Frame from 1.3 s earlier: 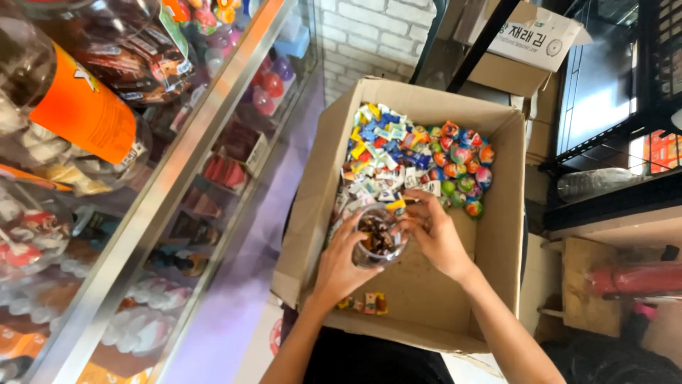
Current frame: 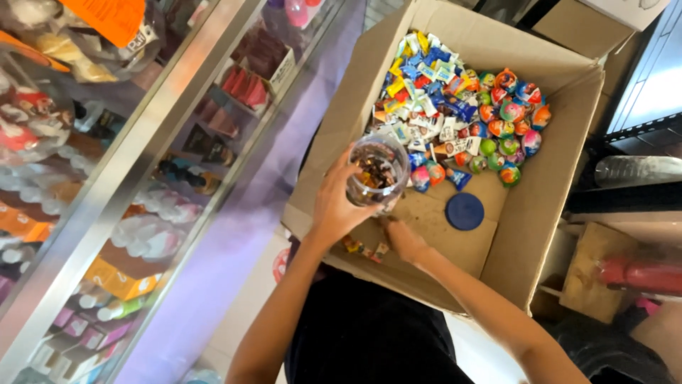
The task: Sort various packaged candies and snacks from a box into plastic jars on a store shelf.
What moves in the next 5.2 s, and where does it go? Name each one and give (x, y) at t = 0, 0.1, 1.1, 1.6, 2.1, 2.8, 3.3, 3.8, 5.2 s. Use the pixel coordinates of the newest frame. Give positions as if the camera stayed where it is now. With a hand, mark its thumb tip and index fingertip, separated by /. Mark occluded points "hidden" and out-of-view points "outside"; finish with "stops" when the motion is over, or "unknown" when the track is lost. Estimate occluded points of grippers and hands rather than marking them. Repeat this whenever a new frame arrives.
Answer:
small clear plastic jar: (376, 172) (376, 169) (391, 185) (396, 188) (383, 178) (375, 177) (383, 185) (379, 189) (437, 220)
bunch of yellow-orange wrapped candies: (354, 245) (355, 243) (422, 189) (405, 178) hidden hidden hidden hidden hidden
bunch of small red-brown wrapped candies: (374, 253) (374, 253) (374, 253) (374, 253) (372, 255) (393, 244) (409, 178) hidden hidden
left hand: (377, 205)/(358, 171) (378, 204)/(358, 170) (391, 216)/(379, 182) (395, 222)/(383, 184) (382, 212)/(365, 179) (375, 210)/(356, 175) (382, 219)/(368, 183) (380, 225)/(366, 188) (452, 249)/(444, 190)
right hand: (385, 238)/(378, 223) (369, 241)/(356, 231) (413, 199)/(412, 186) (420, 192)/(417, 176) (381, 260)/(362, 245) (387, 252)/(385, 254) (412, 186)/(410, 171) (438, 183)/(442, 163) (440, 235)/(447, 186)

